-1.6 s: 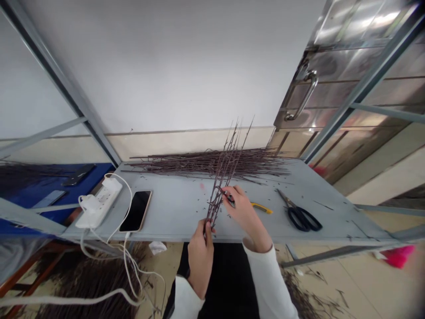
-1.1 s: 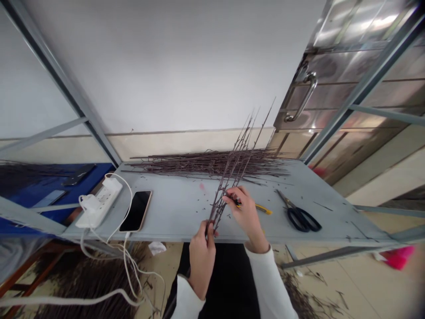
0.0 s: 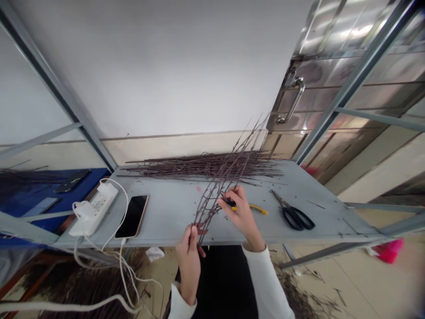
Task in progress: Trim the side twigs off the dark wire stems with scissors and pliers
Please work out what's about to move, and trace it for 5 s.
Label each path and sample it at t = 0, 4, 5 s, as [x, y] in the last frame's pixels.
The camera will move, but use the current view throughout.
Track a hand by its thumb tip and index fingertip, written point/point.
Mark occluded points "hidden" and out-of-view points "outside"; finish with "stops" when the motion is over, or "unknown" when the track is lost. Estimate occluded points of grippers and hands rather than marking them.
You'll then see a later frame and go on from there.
bunch of dark twiggy wire stems: [218, 191] [208, 192] [221, 178]
left hand: [195, 226]/[201, 231] [188, 247]/[191, 246] [202, 234]/[203, 227]
right hand: [220, 199]/[223, 203] [285, 241]/[277, 232] [228, 164]/[221, 165]

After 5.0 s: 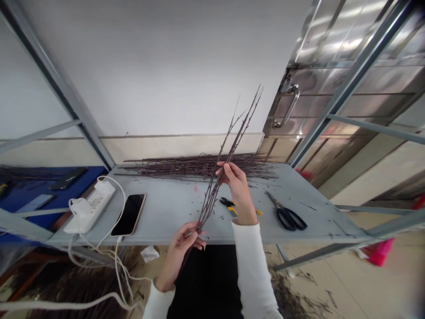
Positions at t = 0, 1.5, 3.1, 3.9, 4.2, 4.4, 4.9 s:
bunch of dark twiggy wire stems: [218, 177] [208, 200] [223, 199] [224, 200] [224, 202] [224, 204] [224, 209]
dark-handled scissors: [286, 214] [286, 214] [300, 187] [279, 176] [265, 181] [255, 185] [251, 184]
left hand: [198, 232]/[199, 225] [214, 179]/[213, 179] [214, 178]/[214, 180] [210, 180]/[213, 182] [210, 182]/[212, 185] [210, 182]/[212, 184] [215, 186]/[216, 188]
right hand: [225, 164]/[218, 165] [191, 244]/[188, 245] [283, 189]/[295, 185] [265, 176]/[267, 176] unknown

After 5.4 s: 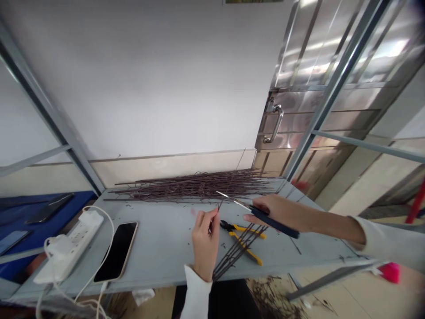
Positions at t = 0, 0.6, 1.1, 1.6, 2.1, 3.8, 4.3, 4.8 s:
bunch of dark twiggy wire stems: [232, 244] [230, 221] [222, 209] [226, 232] [237, 253] [234, 268] [236, 274] [235, 278]
dark-handled scissors: [260, 214] [269, 217] [271, 218] [266, 213] [279, 225] [273, 205] [278, 218] [278, 218]
left hand: [216, 216]/[221, 213] [219, 221]/[226, 208] [220, 217]/[225, 212] [219, 216]/[223, 218] [225, 219]/[227, 224] [216, 215]/[217, 218] [221, 216]/[222, 219] [220, 216]/[221, 218]
right hand: [245, 218]/[264, 217] [250, 215]/[275, 214] [249, 221]/[264, 213] [248, 212]/[264, 206] [251, 226]/[258, 213] [273, 206]/[267, 200] unknown

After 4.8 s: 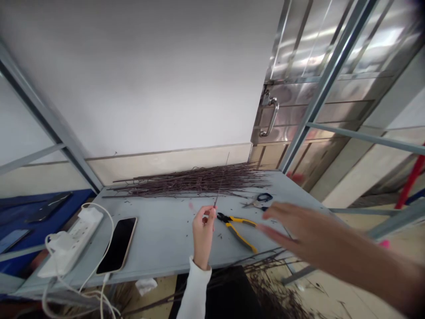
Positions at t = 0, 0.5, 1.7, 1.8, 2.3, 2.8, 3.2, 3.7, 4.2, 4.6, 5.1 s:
bunch of dark twiggy wire stems: [229, 264] [226, 265] [230, 257] [231, 258] [232, 259] [227, 269] [227, 258] [229, 258] [231, 260] [232, 261] [238, 262]
yellow-handled pliers: [237, 226] [235, 224] [235, 195] [236, 197] [235, 196] [229, 198] [245, 188] [316, 187] [227, 212] [226, 217] [231, 220]
left hand: [215, 207]/[217, 209] [213, 206]/[215, 209] [208, 207]/[211, 212] [209, 207]/[213, 212] [214, 210]/[218, 215] [218, 208]/[219, 216] [214, 207]/[213, 215] [213, 208]/[212, 215] [210, 207]/[210, 214] [209, 207]/[211, 212] [207, 205]/[207, 210]
right hand: [258, 222]/[258, 218] [239, 238]/[237, 222] [237, 205]/[232, 197] [237, 205]/[231, 197] [235, 205]/[232, 201] [233, 200]/[232, 191] [242, 196]/[244, 190] [303, 184]/[300, 182] [232, 220]/[229, 209] [229, 227]/[224, 215] [307, 261]/[299, 262]

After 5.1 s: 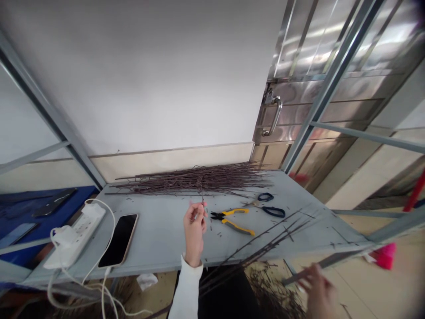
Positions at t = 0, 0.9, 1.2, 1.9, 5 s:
bunch of dark twiggy wire stems: [236, 260] [216, 222] [209, 214] [214, 225] [218, 226]
dark-handled scissors: [266, 206] [266, 206] [266, 206] [264, 202] [261, 190]
left hand: [206, 204]/[206, 208] [214, 207]/[210, 199] [206, 199]/[205, 195] [203, 200]/[204, 199] [202, 215]/[203, 218]
right hand: [307, 261]/[299, 262] [208, 233]/[207, 238] [202, 228]/[203, 237] [272, 208]/[265, 201] [250, 202]/[255, 199]

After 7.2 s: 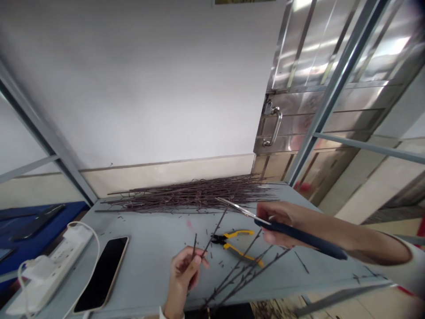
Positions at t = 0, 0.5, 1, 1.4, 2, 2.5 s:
bunch of dark twiggy wire stems: [222, 266] [223, 269] [224, 272] [224, 273] [230, 282] [231, 284]
dark-handled scissors: [279, 228] [278, 231] [278, 235] [278, 238] [279, 240] [277, 242]
left hand: [198, 254]/[204, 257] [211, 249]/[218, 240] [216, 236]/[221, 229] [220, 239]/[223, 232] [220, 232]/[223, 223] [222, 235]/[227, 228]

